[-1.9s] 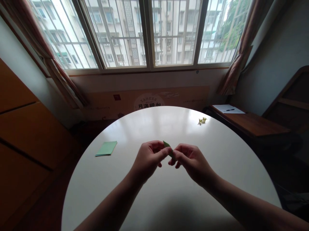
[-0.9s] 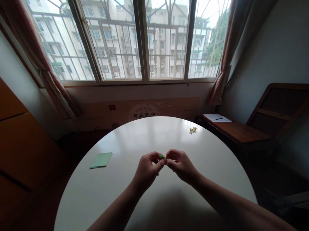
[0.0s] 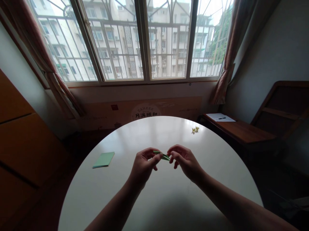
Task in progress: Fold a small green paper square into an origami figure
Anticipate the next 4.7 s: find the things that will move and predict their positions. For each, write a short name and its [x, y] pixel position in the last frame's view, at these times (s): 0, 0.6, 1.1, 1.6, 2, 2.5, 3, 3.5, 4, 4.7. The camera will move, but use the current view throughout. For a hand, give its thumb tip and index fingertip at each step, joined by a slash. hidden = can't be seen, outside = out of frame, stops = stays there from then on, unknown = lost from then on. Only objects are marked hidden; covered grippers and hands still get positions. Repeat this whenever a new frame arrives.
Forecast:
folded green origami paper: [163, 156] [164, 154] [164, 152] [165, 159] [167, 157] [168, 159] [167, 159] [165, 159] [166, 161] [166, 158]
left hand: [164, 155]/[163, 156] [165, 158]/[165, 161] [165, 155]/[163, 153] [164, 158]/[164, 155] [165, 156]/[165, 156] [167, 157]/[167, 160] [168, 159]/[166, 162] [167, 158]/[165, 161] [168, 159]/[168, 164] [167, 159]/[166, 164]
right hand: [170, 153]/[168, 155] [163, 160]/[164, 165] [167, 154]/[165, 159] [164, 160]/[164, 160] [165, 158]/[164, 159] [165, 160]/[166, 162] [165, 161]/[165, 162] [166, 159]/[164, 163] [168, 157]/[168, 160] [166, 160]/[165, 161]

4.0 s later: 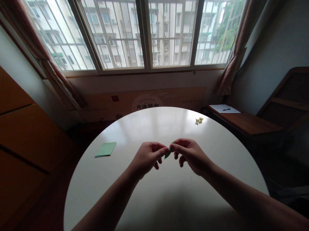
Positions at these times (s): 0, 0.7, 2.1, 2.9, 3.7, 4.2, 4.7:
folded green origami paper: [168, 151] [168, 148] [172, 150] [172, 148] [172, 146] [172, 147] [171, 148]

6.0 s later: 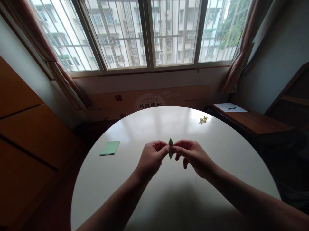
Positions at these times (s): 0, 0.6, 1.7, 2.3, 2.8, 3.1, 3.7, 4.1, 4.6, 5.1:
folded green origami paper: [170, 148] [171, 149] [170, 142] [174, 143] [173, 142] [172, 144] [172, 146] [170, 148] [172, 148] [172, 150]
left hand: [171, 146]/[170, 151] [173, 147]/[172, 151] [170, 144]/[168, 147] [171, 149]/[174, 149] [171, 149]/[171, 147] [173, 148]/[173, 143] [171, 147]/[172, 144] [170, 148]/[169, 148] [170, 148]/[169, 149] [171, 150]/[172, 149]

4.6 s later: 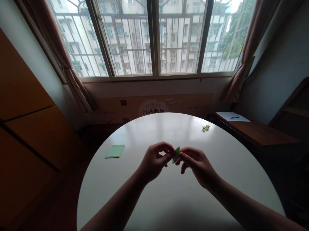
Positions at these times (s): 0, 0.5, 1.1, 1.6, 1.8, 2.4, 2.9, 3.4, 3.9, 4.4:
right hand: [178, 156]/[175, 157] [180, 157]/[178, 152] [175, 157]/[174, 154] [177, 157]/[176, 150] [177, 159]/[175, 149] [177, 158]/[174, 149] [177, 160]/[173, 152] [179, 156]/[175, 152] [179, 156]/[177, 155] [177, 159]/[177, 155]

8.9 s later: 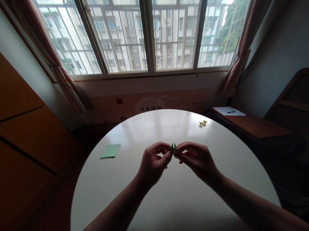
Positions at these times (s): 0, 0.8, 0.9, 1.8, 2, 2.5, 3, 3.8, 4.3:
folded green origami paper: [174, 149] [175, 148] [174, 148] [176, 152] [175, 156] [175, 157] [175, 156] [175, 158] [174, 162]
left hand: [175, 152]/[175, 152] [176, 150]/[175, 150] [175, 150]/[175, 150] [174, 153]/[175, 155] [176, 154]/[176, 152] [176, 156]/[175, 156] [174, 153]/[176, 154] [174, 152]/[175, 155] [164, 142]/[164, 145]
right hand: [174, 157]/[176, 153] [176, 155]/[177, 152] [176, 154]/[178, 151] [176, 157]/[174, 154] [174, 158]/[173, 156] [174, 159]/[173, 158] [172, 162]/[172, 157] [171, 161]/[175, 161] [170, 165]/[174, 166]

